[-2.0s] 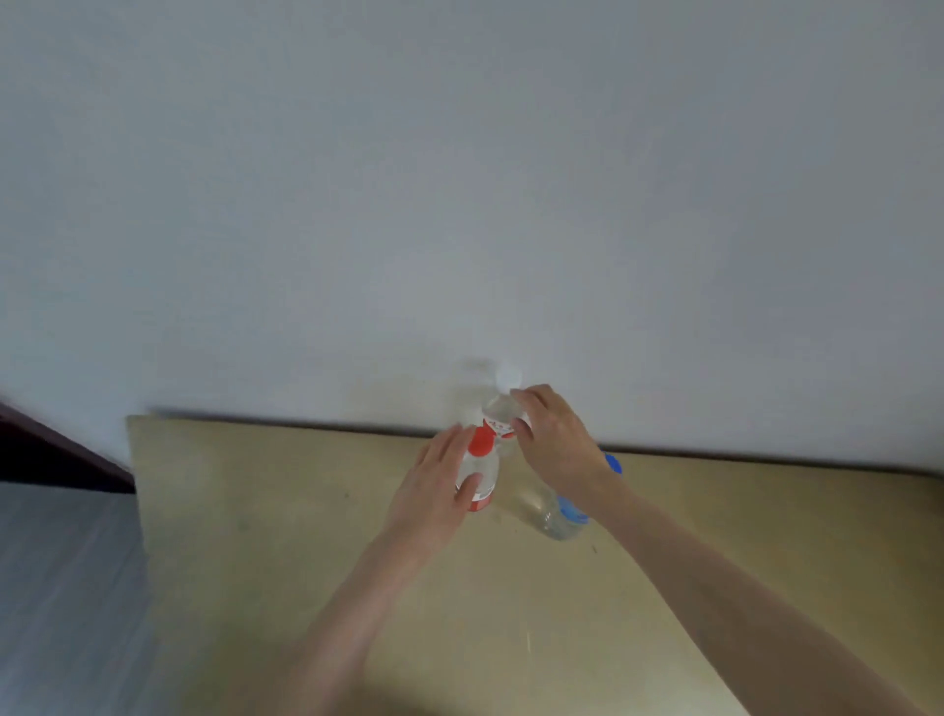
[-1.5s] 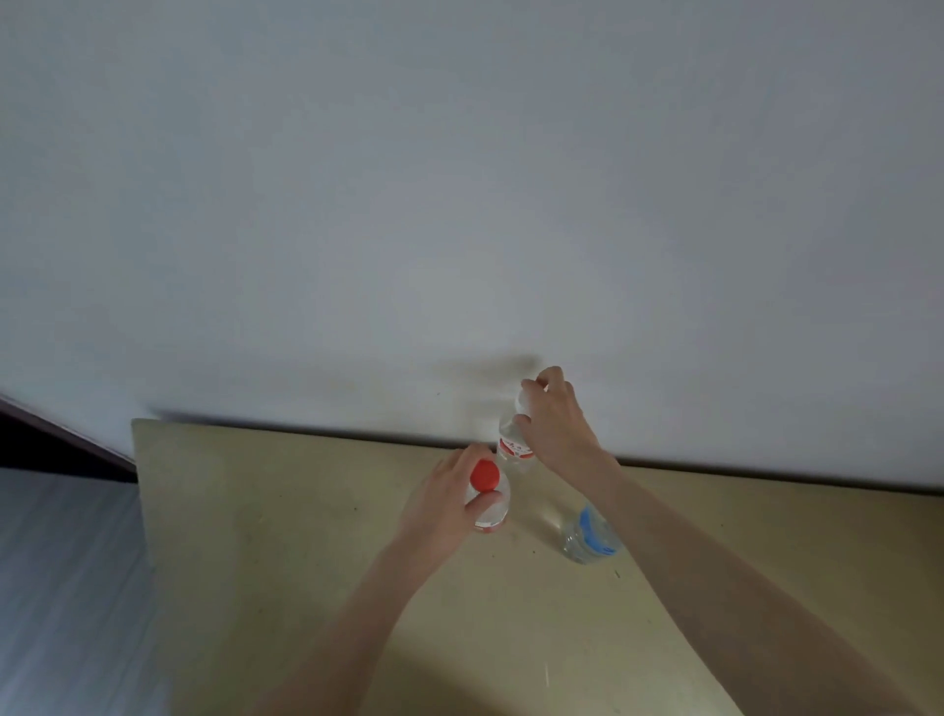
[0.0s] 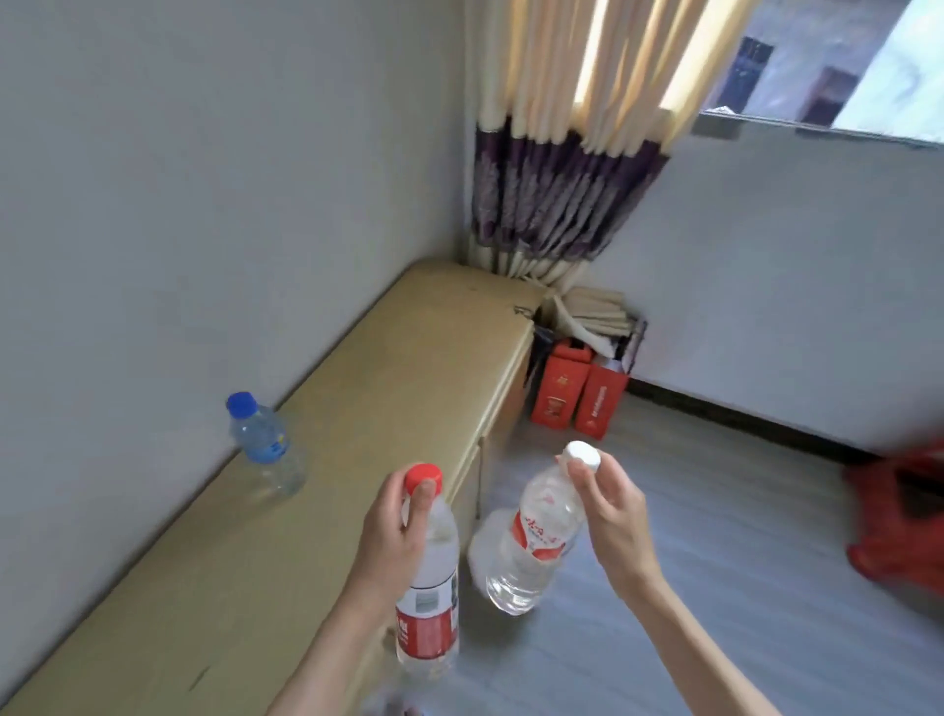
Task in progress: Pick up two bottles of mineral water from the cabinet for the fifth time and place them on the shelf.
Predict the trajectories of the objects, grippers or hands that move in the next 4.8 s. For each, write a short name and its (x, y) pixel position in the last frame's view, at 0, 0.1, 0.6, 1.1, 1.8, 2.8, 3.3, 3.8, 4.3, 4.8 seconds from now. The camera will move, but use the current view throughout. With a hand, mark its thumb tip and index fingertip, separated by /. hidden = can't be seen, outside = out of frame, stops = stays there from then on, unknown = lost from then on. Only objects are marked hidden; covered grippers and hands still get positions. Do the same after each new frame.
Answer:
red-capped water bottle: (428, 579) (532, 584) outside outside hidden hidden hidden hidden hidden hidden
white-capped water bottle: (540, 531) (656, 561) outside outside hidden hidden hidden hidden hidden hidden
left hand: (434, 483)/(437, 480) (553, 493)/(542, 480) outside outside unknown
right hand: (562, 452)/(555, 458) (703, 480)/(671, 481) outside unknown

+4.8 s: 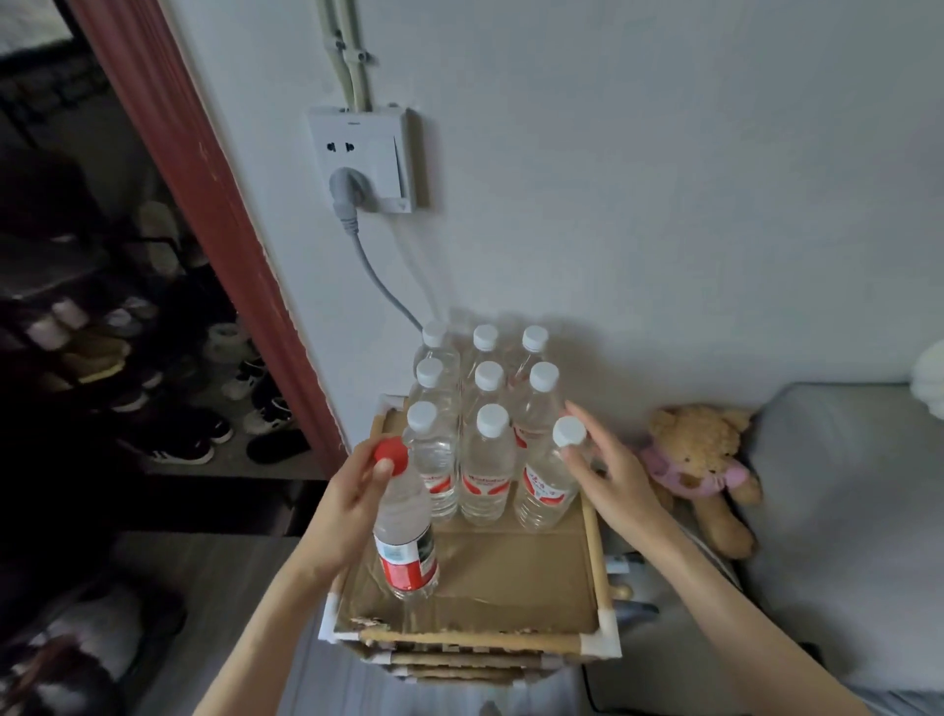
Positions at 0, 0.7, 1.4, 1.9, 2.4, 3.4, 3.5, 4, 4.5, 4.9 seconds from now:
red-capped water bottle: (404, 528) (399, 536) (409, 526) (417, 532) (423, 536) (421, 532) (420, 530) (419, 529) (422, 517) (426, 513)
left hand: (401, 455)/(409, 439) (407, 477)/(419, 444) (394, 478)/(406, 436) (409, 484)/(412, 440) (436, 489)/(431, 442) (418, 484)/(423, 448) (412, 482)/(421, 445) (429, 494)/(413, 444) (456, 555)/(410, 519) (454, 556)/(410, 516)
right hand: (558, 444)/(561, 399) (563, 445)/(557, 405) (559, 442)/(567, 406) (552, 450)/(561, 414) (534, 475)/(555, 426) (526, 490)/(551, 452) (521, 491)/(545, 451) (518, 500)/(544, 468) (514, 509)/(536, 480) (514, 509)/(552, 466)

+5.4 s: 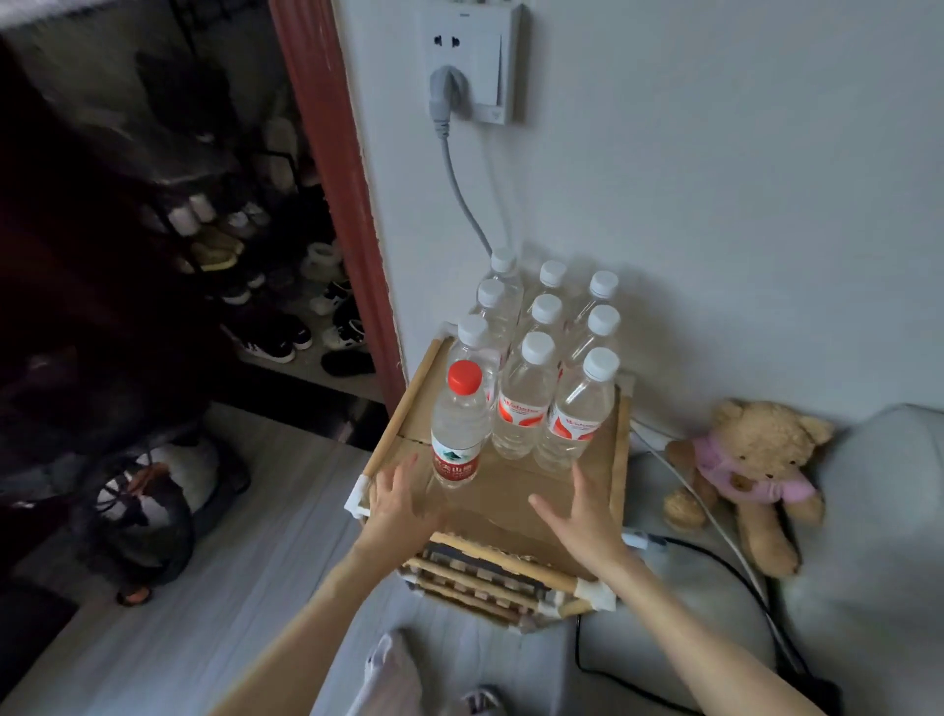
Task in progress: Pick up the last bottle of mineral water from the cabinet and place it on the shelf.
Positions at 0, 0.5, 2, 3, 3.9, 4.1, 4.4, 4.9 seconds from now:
left hand: (456, 500)/(412, 448) outside/(52, 696) unknown
right hand: (527, 494)/(569, 450) (235, 669)/(236, 543) unknown

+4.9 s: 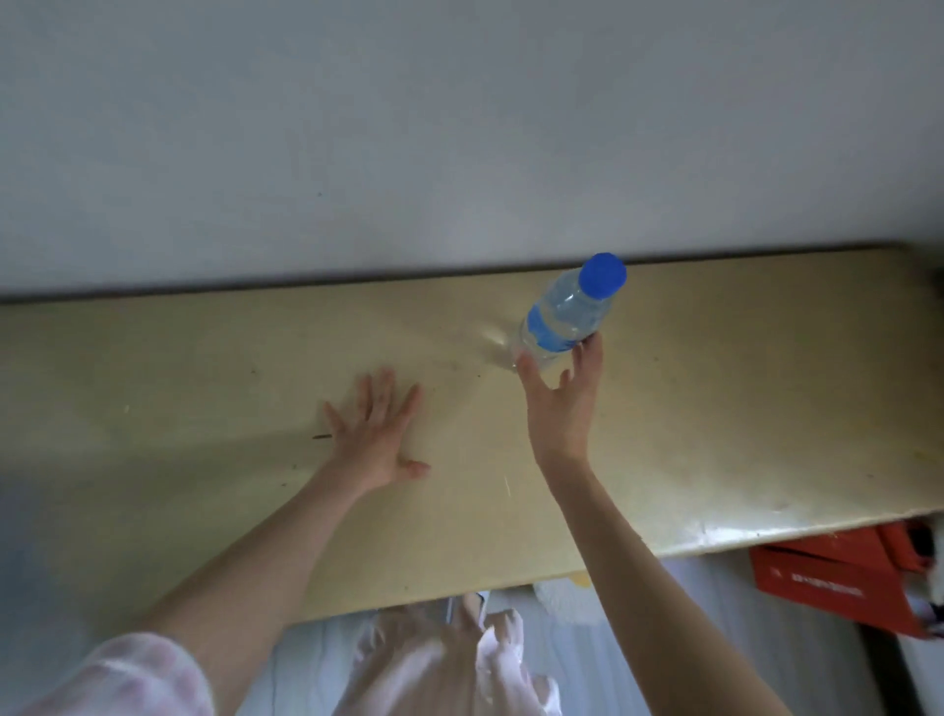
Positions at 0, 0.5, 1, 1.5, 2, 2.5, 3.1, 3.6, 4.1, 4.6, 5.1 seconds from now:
blue-capped water bottle: (562, 314) (578, 310) (874, 657) hidden hidden hidden hidden hidden hidden hidden hidden
left hand: (429, 465)/(413, 381) (430, 467)/(412, 381) (619, 511)/(642, 439) unknown
right hand: (516, 353)/(573, 321) (550, 314)/(589, 297) (864, 657)/(928, 643) unknown

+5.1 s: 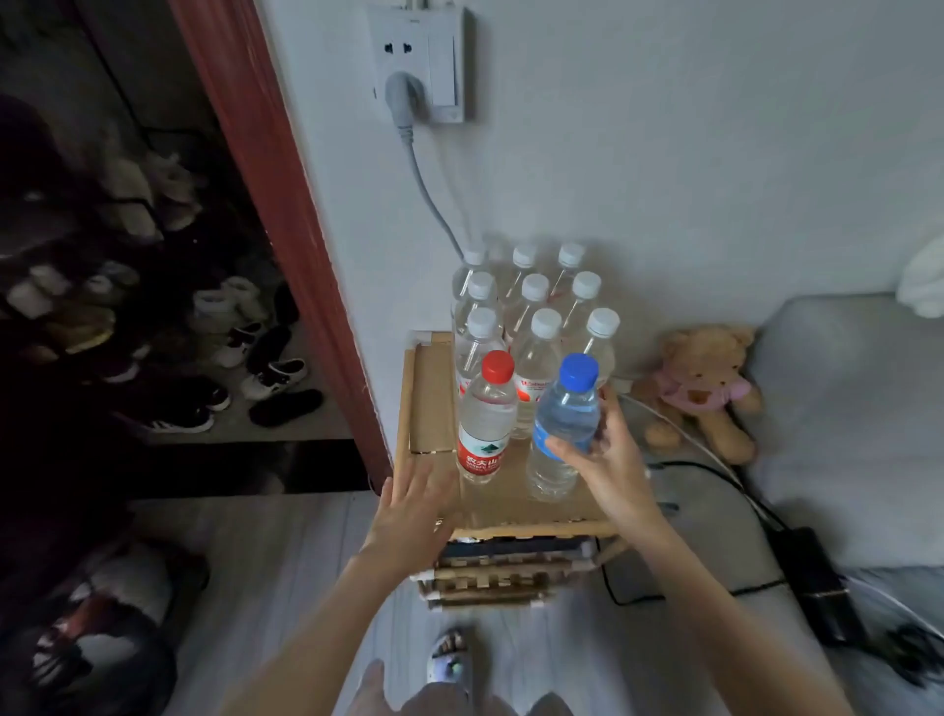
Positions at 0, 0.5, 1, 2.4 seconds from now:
blue-capped water bottle: (562, 428) (546, 415) (546, 421) (538, 417)
left hand: (456, 509)/(454, 464) (462, 505)/(450, 463) (463, 506)/(450, 464) (497, 463)/(465, 428)
right hand: (541, 441)/(567, 393) (528, 437)/(555, 395) (532, 459)/(551, 412) (522, 458)/(544, 418)

